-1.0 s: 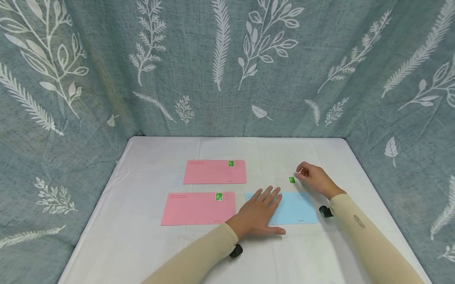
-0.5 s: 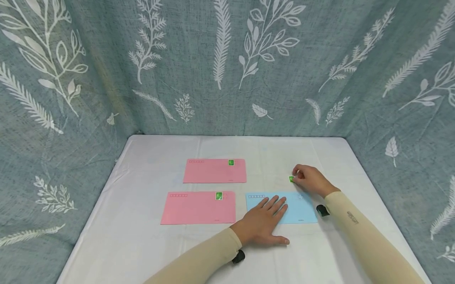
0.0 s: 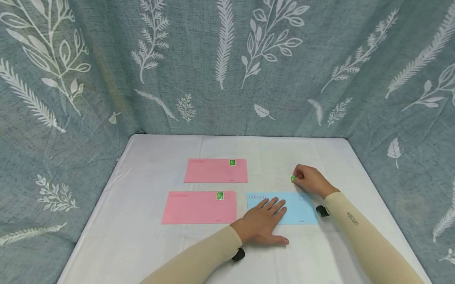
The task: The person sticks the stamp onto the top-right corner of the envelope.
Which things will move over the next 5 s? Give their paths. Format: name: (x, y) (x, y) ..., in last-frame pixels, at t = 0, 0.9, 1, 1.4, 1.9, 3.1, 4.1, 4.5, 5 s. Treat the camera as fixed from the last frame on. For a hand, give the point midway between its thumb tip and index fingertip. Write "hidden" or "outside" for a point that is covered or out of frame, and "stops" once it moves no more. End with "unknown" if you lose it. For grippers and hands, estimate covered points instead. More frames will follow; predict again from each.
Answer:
small green postage stamp: (293, 179) (293, 180) (293, 180) (294, 181) (296, 187) (296, 197) (294, 199) stops
right hand: (283, 178) (282, 176) (282, 176) (283, 175) (284, 181) (284, 192) (283, 195) stops

